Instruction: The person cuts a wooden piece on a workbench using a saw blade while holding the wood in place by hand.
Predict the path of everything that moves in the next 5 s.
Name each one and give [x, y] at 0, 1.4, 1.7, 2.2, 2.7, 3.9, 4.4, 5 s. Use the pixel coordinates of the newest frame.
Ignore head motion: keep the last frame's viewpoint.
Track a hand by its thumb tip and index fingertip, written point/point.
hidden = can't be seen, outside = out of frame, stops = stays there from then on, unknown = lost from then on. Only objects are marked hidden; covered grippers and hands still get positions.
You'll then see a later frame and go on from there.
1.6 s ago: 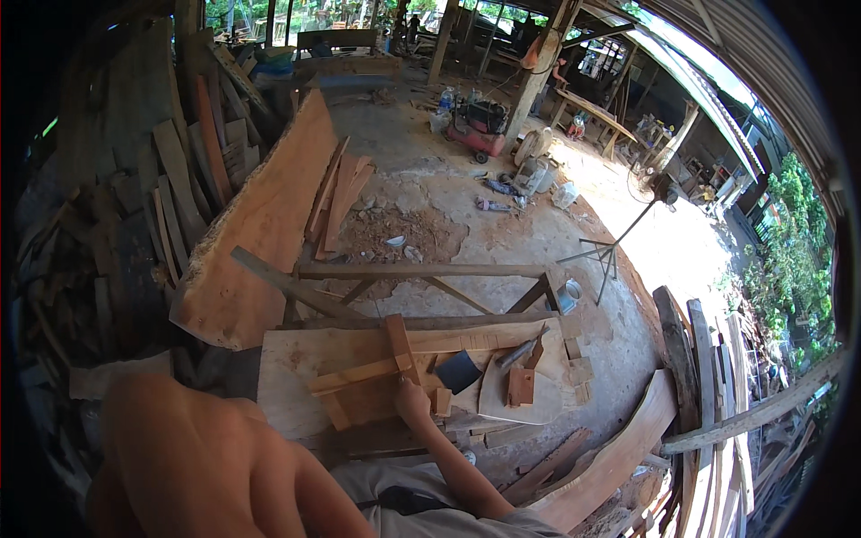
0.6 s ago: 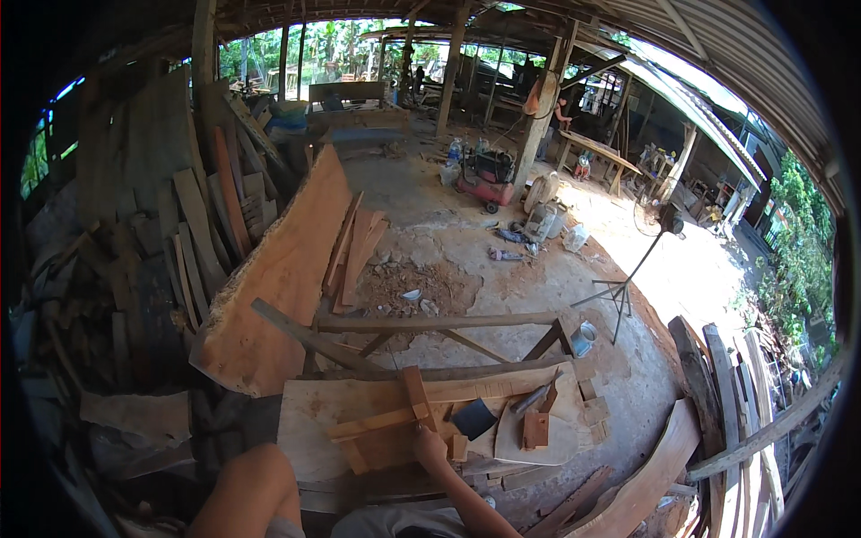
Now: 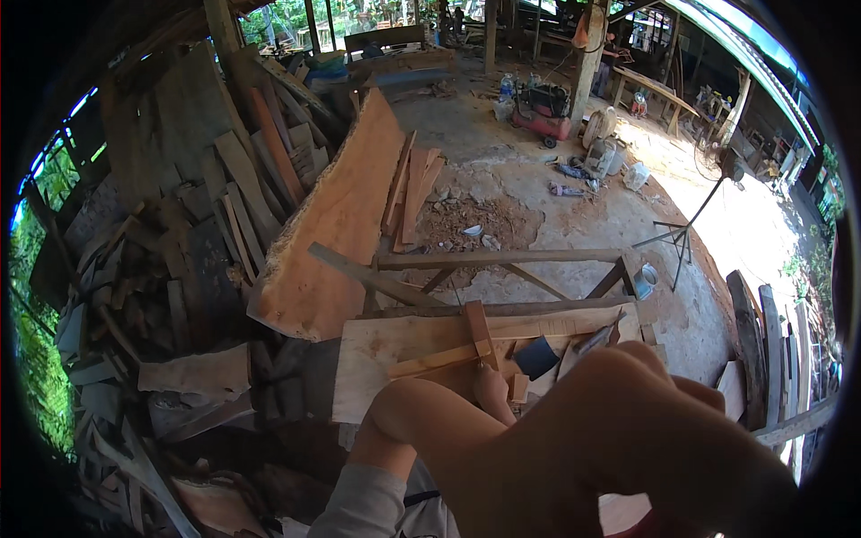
hacksaw with blue handle: [474, 342] [474, 341] [476, 339] [474, 340] [477, 351] [491, 383] stops
right hand: [482, 368]/[484, 374] [482, 375]/[484, 375] [484, 377]/[486, 376] [478, 375]/[483, 371] [481, 383]/[483, 381] [496, 424]/[499, 425] stops

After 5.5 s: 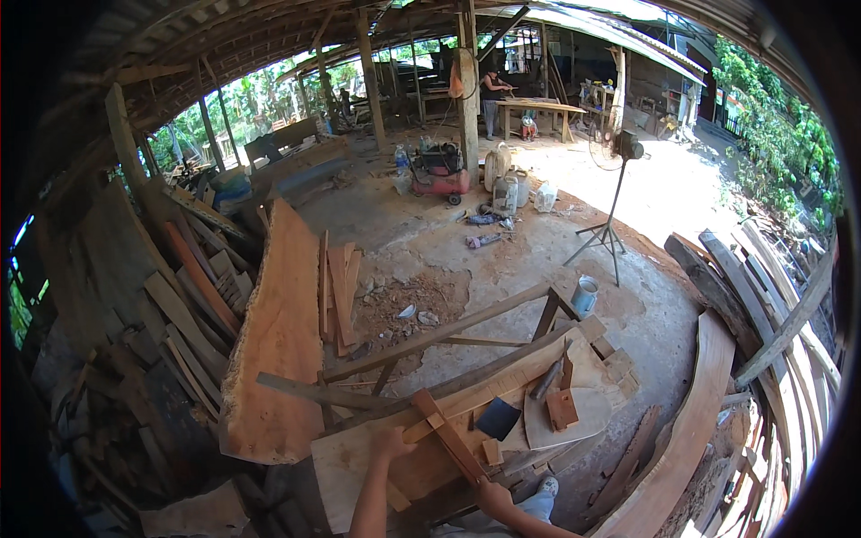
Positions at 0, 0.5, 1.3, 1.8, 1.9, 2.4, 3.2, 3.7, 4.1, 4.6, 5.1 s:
left hand: [415, 446]/[403, 432] [416, 447]/[403, 437] [421, 463]/[406, 448] [426, 457]/[412, 444] [425, 455]/[413, 442] [421, 451]/[407, 437] stops

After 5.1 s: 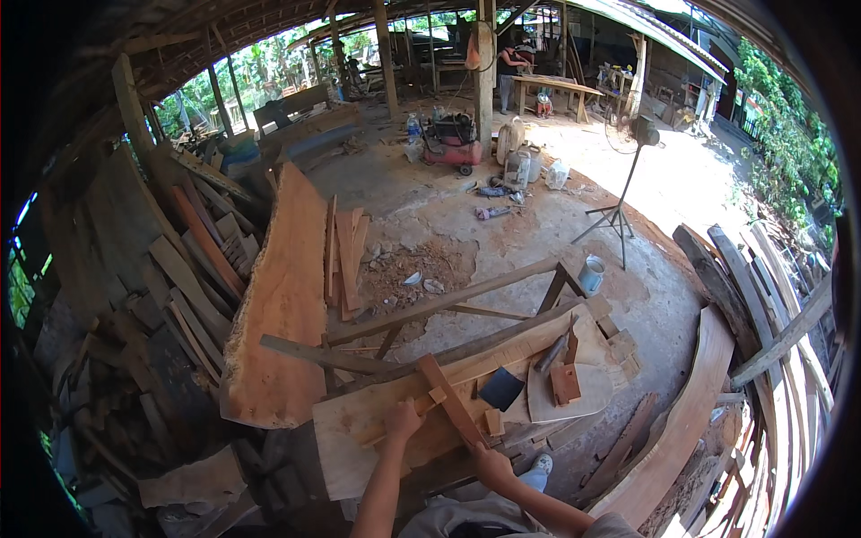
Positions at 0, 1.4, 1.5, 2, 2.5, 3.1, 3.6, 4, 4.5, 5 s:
hacksaw with blue handle: [457, 420] [442, 397] [435, 392] [455, 416] [448, 409] [450, 422] [447, 415] [438, 400] [441, 371] [446, 372]
left hand: [422, 415]/[409, 407] [422, 416]/[409, 409] [421, 416]/[408, 408] [421, 416]/[408, 406] [421, 419]/[409, 413] [424, 421]/[412, 413] [424, 420]/[412, 411] [425, 419]/[413, 410] [425, 419]/[412, 407] [427, 367]/[442, 368]
right hand: [477, 458]/[481, 451] [456, 436]/[458, 429] [448, 430]/[451, 423] [472, 456]/[474, 450] [465, 444]/[468, 441] [465, 458]/[470, 457] [462, 451]/[466, 453] [451, 439]/[454, 438] [454, 414]/[459, 417] [464, 408]/[451, 422]

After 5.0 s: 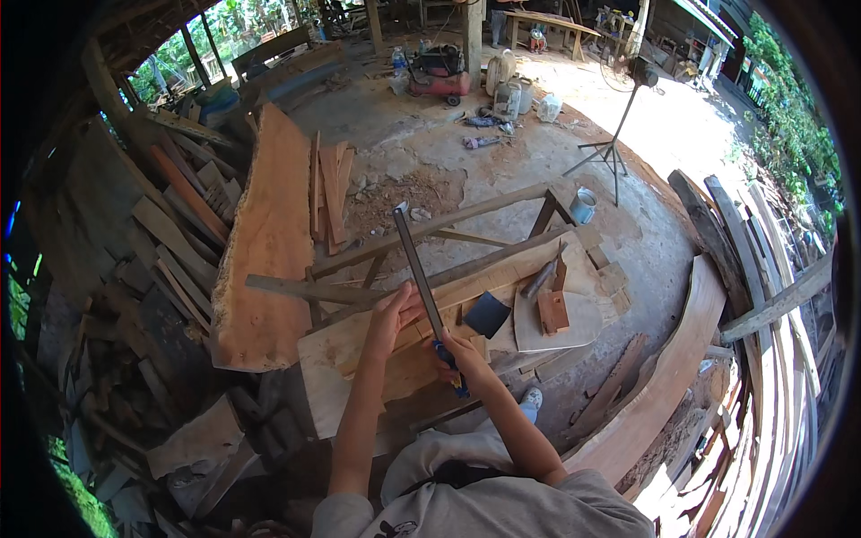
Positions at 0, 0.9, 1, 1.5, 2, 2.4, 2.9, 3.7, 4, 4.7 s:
hacksaw with blue handle: [425, 295] [408, 301] [416, 304] [417, 300] [421, 305] [432, 326] stops
left hand: [405, 289]/[423, 291] [413, 303]/[412, 300] [420, 309]/[420, 306] [424, 307]/[424, 308] [421, 311]/[425, 313] [402, 349]/[390, 332] [402, 351]/[392, 336] [401, 350]/[391, 336] [401, 351]/[392, 336] [414, 246]/[402, 234]
right hand: [446, 333]/[432, 348] [431, 359]/[427, 366] [434, 351]/[428, 359] [437, 353]/[433, 364] [438, 350]/[433, 364] [453, 371]/[455, 370] stops

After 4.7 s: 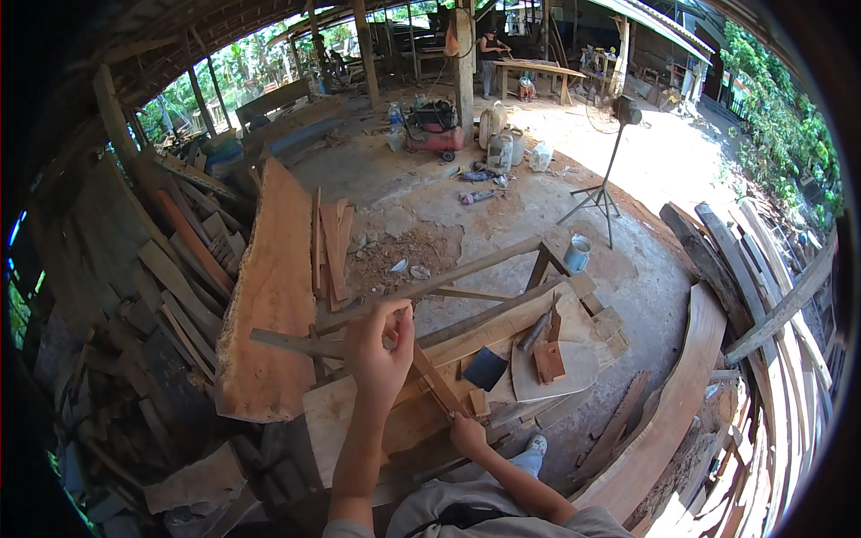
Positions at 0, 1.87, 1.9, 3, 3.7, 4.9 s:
hacksaw with blue handle: [433, 387] [436, 395] [436, 394] [455, 364] [527, 284] [433, 394]
left hand: [413, 312]/[401, 301] [404, 407]/[389, 384] [406, 401]/[391, 374] [434, 330]/[477, 272] [410, 414]/[396, 380] [399, 410]/[389, 396]
right hand: [453, 420]/[458, 421] [455, 427]/[457, 425] [455, 427]/[457, 425] [463, 404]/[466, 403] [519, 346]/[514, 365] [455, 429]/[456, 426]

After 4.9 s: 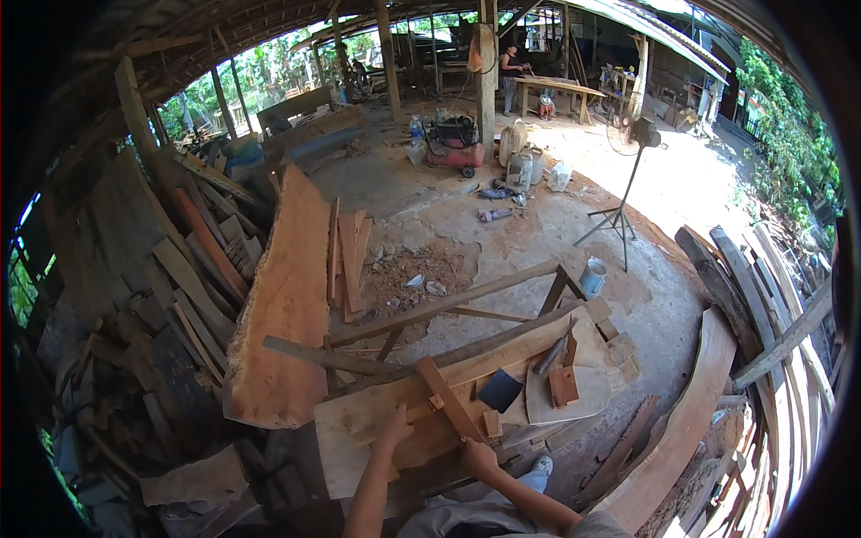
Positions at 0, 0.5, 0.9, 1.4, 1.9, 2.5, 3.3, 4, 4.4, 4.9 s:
hacksaw with blue handle: [447, 413] [452, 421] [449, 414] [445, 420] [450, 424] [458, 431] [434, 404] [470, 448] [466, 441] [471, 447]
right hand: [466, 448]/[467, 445] [472, 458]/[473, 453] [468, 451]/[470, 445] [466, 456]/[466, 453] [465, 455]/[469, 454] [473, 467]/[477, 464] [449, 437]/[451, 435] [482, 479]/[485, 474] [476, 466]/[482, 467] [486, 475]/[488, 475]

